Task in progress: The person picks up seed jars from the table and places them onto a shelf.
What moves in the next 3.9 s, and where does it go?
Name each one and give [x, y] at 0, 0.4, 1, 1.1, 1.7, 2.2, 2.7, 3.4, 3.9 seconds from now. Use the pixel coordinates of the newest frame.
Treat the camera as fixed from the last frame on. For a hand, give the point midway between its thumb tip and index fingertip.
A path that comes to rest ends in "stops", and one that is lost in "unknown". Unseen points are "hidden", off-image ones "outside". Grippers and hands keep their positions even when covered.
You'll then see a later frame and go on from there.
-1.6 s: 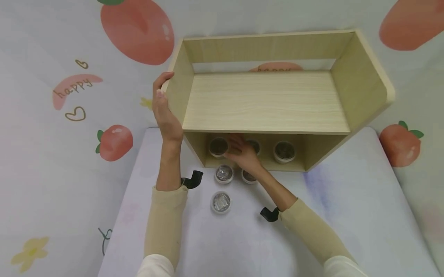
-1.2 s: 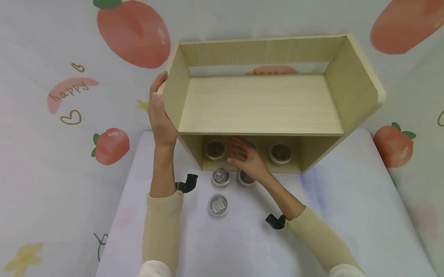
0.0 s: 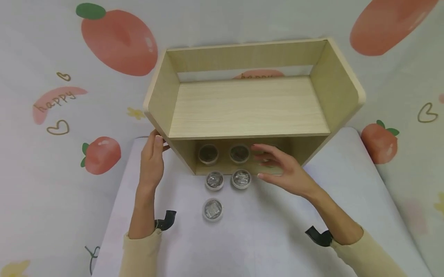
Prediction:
left hand: [161, 131] [165, 145] [172, 165] [174, 168] [186, 184] [200, 197] [206, 206] [212, 210] [213, 211]
right hand: [256, 163] [266, 166] [283, 165] [285, 165] [295, 159] [324, 144] [346, 124] [373, 90] [365, 91]

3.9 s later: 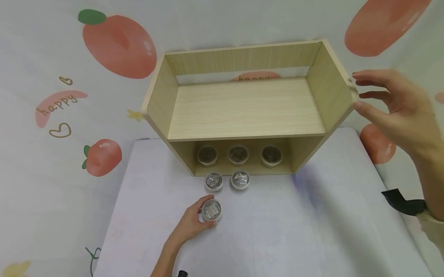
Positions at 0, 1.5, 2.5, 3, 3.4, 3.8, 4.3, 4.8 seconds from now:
clear seed jar with orange label: [212, 211] [211, 208] [210, 192] [211, 180] [210, 174] [211, 167] [206, 148] [199, 122]
left hand: [212, 212] [214, 209] [213, 193] [211, 180] [211, 173] [211, 166] [204, 143] [196, 117]

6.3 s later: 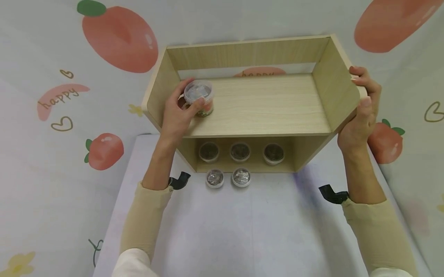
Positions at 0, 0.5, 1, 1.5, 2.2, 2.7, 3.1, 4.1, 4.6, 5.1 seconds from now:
left hand: [196, 88] [193, 88] [183, 89] [179, 113] [184, 140] [190, 156] [193, 167] [205, 176] [209, 178] [213, 179]

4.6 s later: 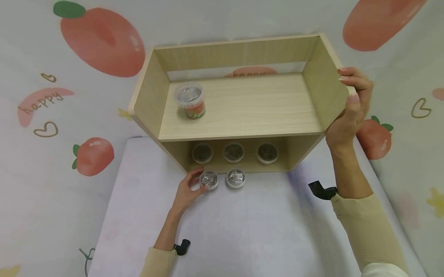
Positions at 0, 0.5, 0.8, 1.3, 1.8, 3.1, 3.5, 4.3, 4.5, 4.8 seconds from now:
clear jar of dark seeds: [209, 181] [209, 181] [209, 181] [208, 181] [208, 181] [210, 184] [210, 182] [206, 172] [208, 172] [211, 167]
left hand: [203, 180] [207, 181] [208, 180] [209, 180] [209, 180] [209, 183] [208, 179] [205, 167] [207, 166] [211, 161]

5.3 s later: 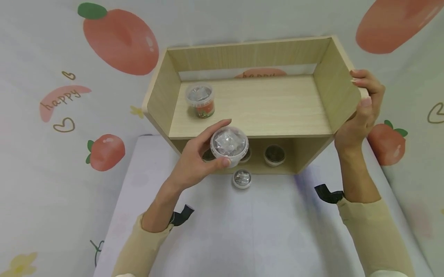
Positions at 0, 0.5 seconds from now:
clear jar of dark seeds: [229, 146] [236, 127]
left hand: [229, 140] [234, 124]

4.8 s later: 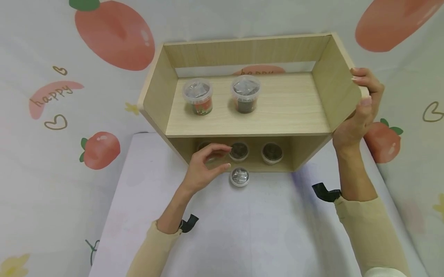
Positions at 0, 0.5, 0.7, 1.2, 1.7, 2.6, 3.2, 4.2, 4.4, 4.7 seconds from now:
left hand: [227, 159] [233, 168] [234, 169] [234, 174] [236, 177] [241, 177] [241, 178] [243, 179] stops

